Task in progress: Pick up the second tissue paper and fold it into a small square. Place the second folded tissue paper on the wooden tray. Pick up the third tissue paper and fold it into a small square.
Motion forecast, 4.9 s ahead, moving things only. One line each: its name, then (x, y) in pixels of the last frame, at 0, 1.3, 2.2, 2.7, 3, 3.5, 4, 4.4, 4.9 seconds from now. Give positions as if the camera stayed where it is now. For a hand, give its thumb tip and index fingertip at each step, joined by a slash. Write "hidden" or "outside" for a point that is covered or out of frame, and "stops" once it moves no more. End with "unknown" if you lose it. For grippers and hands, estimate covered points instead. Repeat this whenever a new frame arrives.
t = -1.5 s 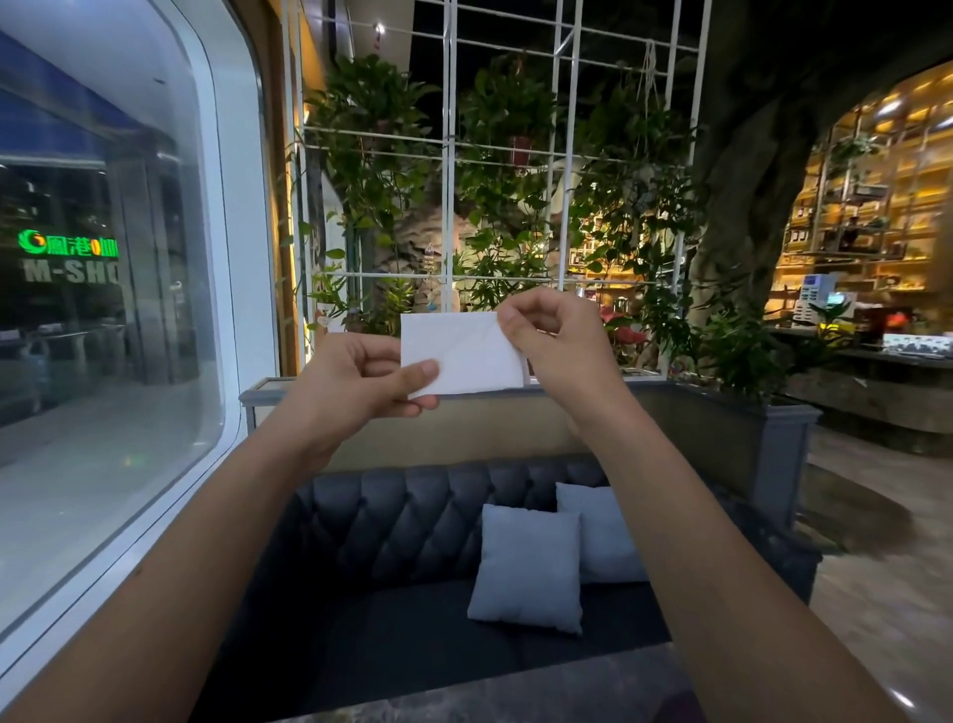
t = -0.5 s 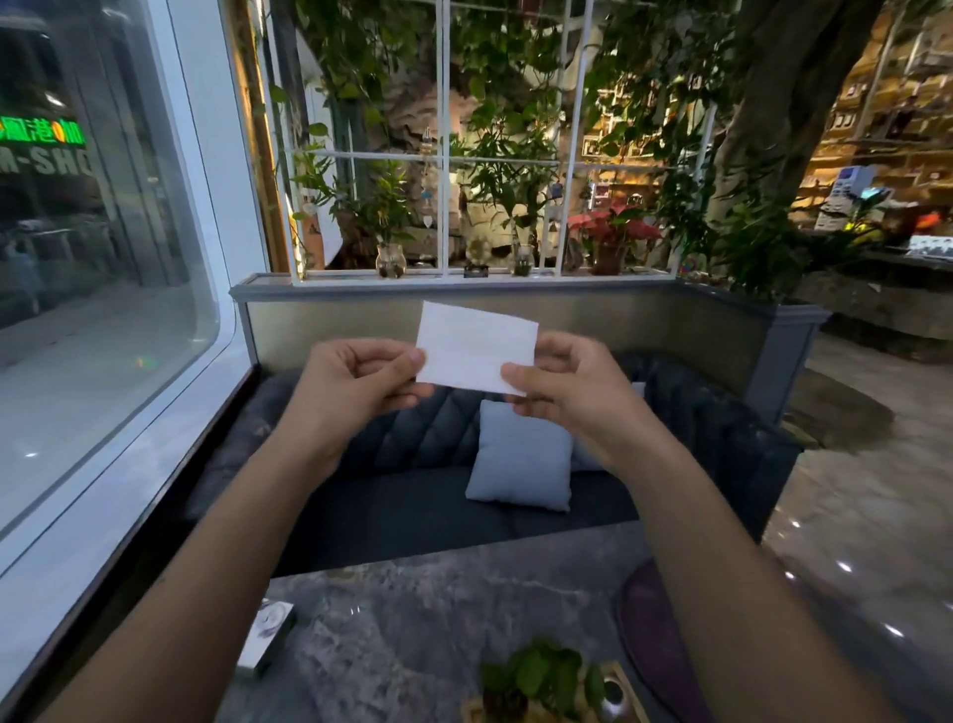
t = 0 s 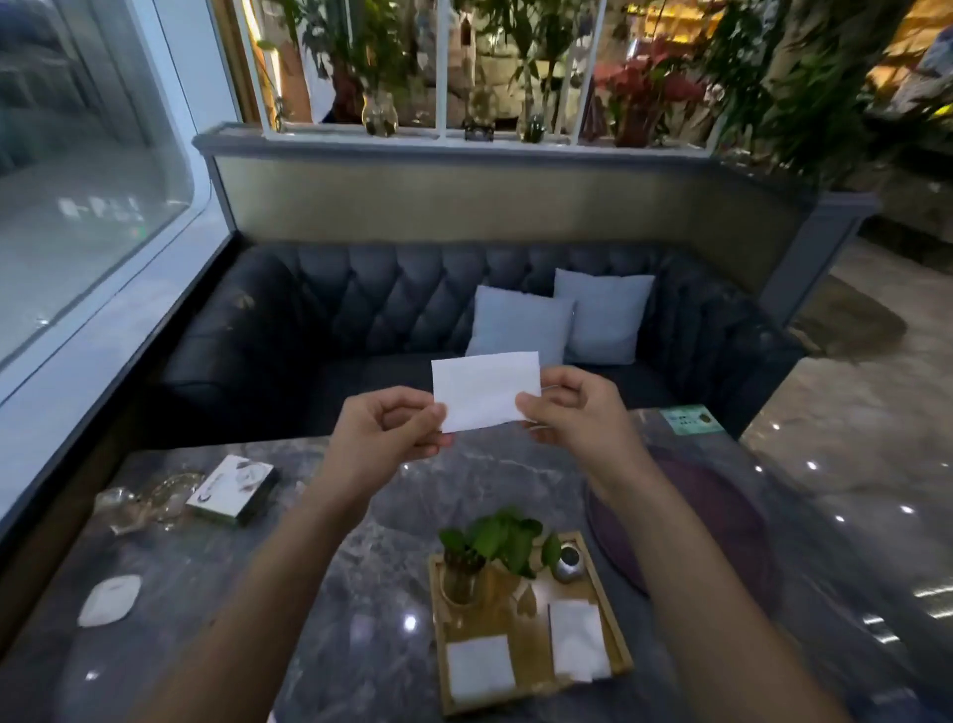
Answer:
white tissue paper: (487, 391) (501, 633) (488, 633) (480, 639) (468, 648) (428, 687) stops
left hand: (442, 417)/(444, 418) (455, 670)/(450, 669) (458, 678)/(453, 665) (463, 684)/(461, 663) (453, 678)/(452, 661) outside outside outside outside
right hand: (519, 403)/(524, 394) (518, 659)/(521, 642) (499, 659)/(504, 650) (497, 669)/(496, 652) (497, 670)/(494, 653) (362, 679)/(361, 659) (251, 667)/(260, 651) (234, 683)/(241, 652) (238, 688)/(244, 683)

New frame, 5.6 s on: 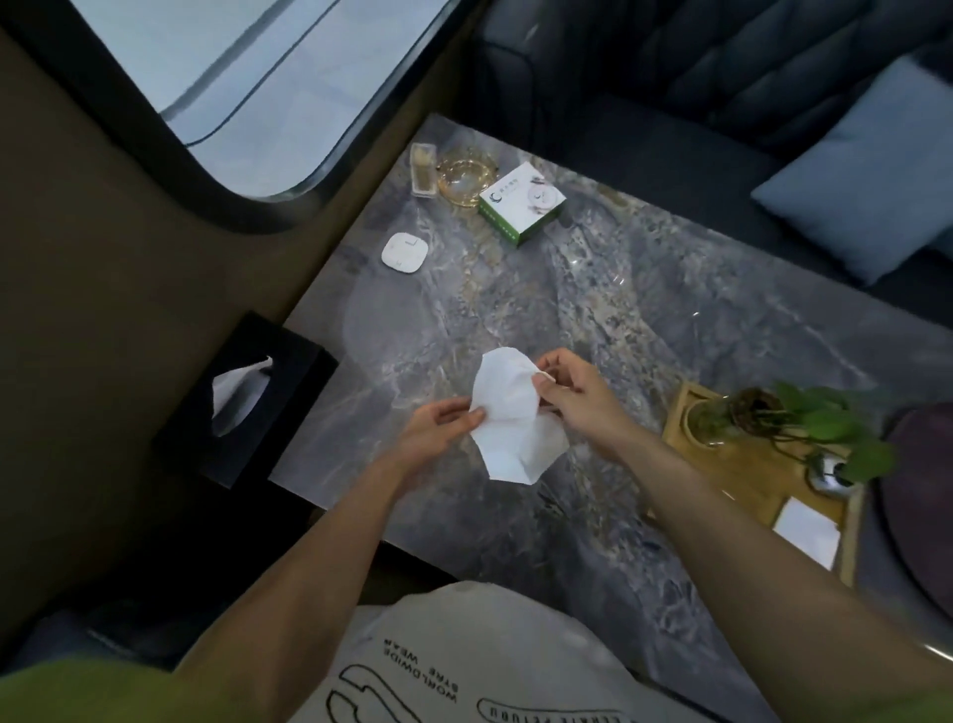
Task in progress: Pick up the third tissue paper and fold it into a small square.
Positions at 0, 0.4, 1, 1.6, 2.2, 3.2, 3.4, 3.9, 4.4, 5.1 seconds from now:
white tissue paper: (515, 416) (583, 417) (643, 400) (665, 343) (776, 259) (874, 245) (876, 252) outside outside outside
left hand: (486, 412)/(482, 407) (548, 403)/(550, 398) (595, 346)/(610, 342) (594, 279)/(615, 270) (639, 215)/(697, 203) (773, 85)/(798, 101) (864, 141)/(839, 136) (913, 117)/(909, 113) outside (919, 88)/(923, 93)
right hand: (538, 376)/(538, 380) (631, 367)/(627, 364) (678, 394)/(656, 369) (726, 325)/(722, 294) (822, 272)/(832, 230) (915, 230)/(951, 227) (914, 237)/(949, 233) outside outside outside

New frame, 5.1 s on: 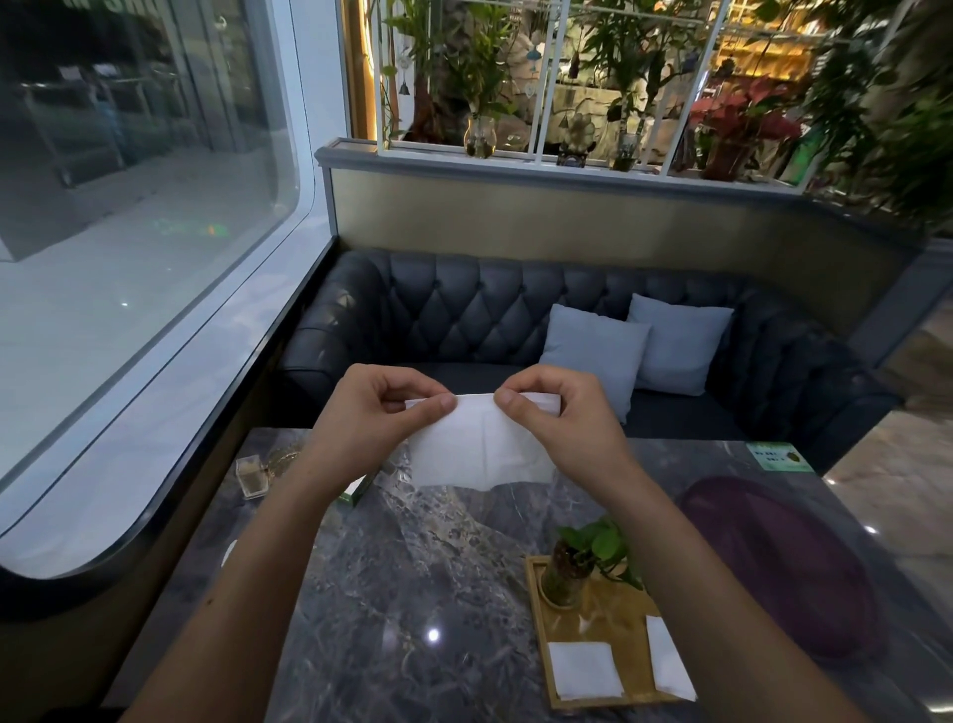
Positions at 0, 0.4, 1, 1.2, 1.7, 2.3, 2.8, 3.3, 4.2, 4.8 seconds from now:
white tissue paper: (481, 440) (482, 436) (488, 430) (492, 436) (488, 421) (501, 407) (493, 405) (485, 406) stops
left hand: (451, 402)/(451, 404) (447, 398)/(447, 400) (450, 404)/(451, 397) (478, 419)/(476, 397) (462, 388)/(467, 390) (452, 390)/(467, 383) (431, 360)/(456, 363) (478, 376)/(478, 376) (454, 379)/(458, 380) (444, 374)/(449, 371)
right hand: (498, 390)/(497, 400) (505, 387)/(503, 395) (533, 377)/(529, 384) (520, 386)/(515, 393) (555, 385)/(515, 387) (530, 402)/(526, 386) (538, 384)/(535, 390) (531, 358)/(509, 351) (510, 365)/(504, 374) (528, 369)/(519, 374)

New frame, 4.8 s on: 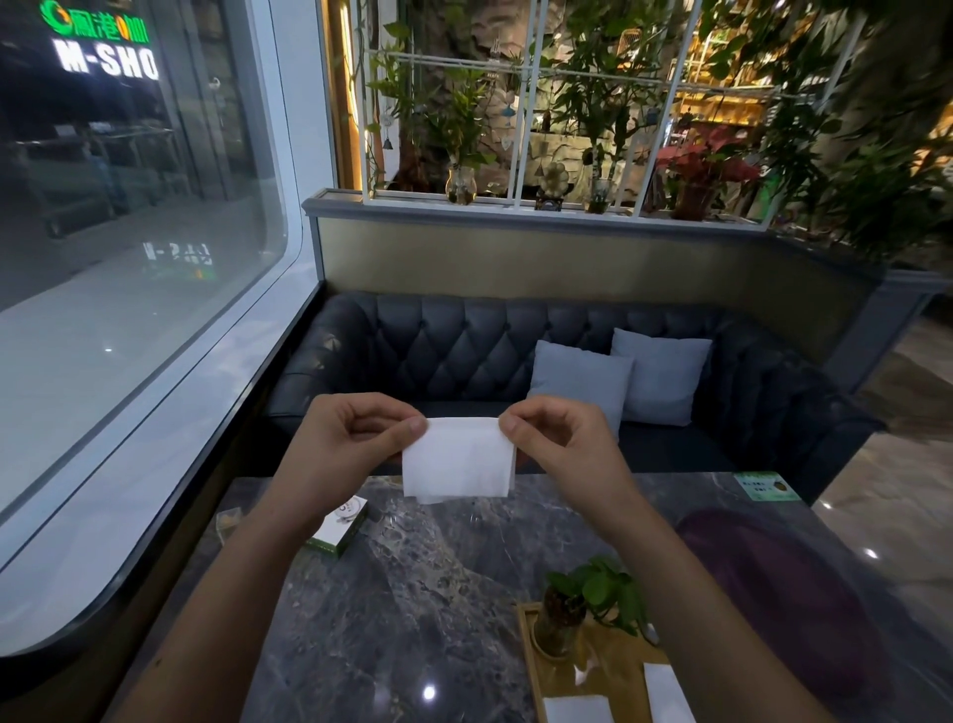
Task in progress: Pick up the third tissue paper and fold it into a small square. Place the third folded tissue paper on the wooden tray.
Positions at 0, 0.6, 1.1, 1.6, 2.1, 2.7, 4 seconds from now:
white tissue paper: (459, 458) (471, 437) (474, 441) (504, 453) (556, 486) (587, 607) outside
left hand: (421, 426)/(426, 423) (438, 443)/(443, 444) (443, 450)/(451, 441) (469, 462)/(473, 455) (521, 490)/(528, 492) (554, 619)/(554, 616) outside/(553, 720)
right hand: (503, 418)/(495, 423) (497, 439)/(490, 421) (506, 441)/(499, 431) (535, 454)/(530, 437) (590, 488)/(590, 468) (619, 609)/(624, 602) outside/(599, 709)

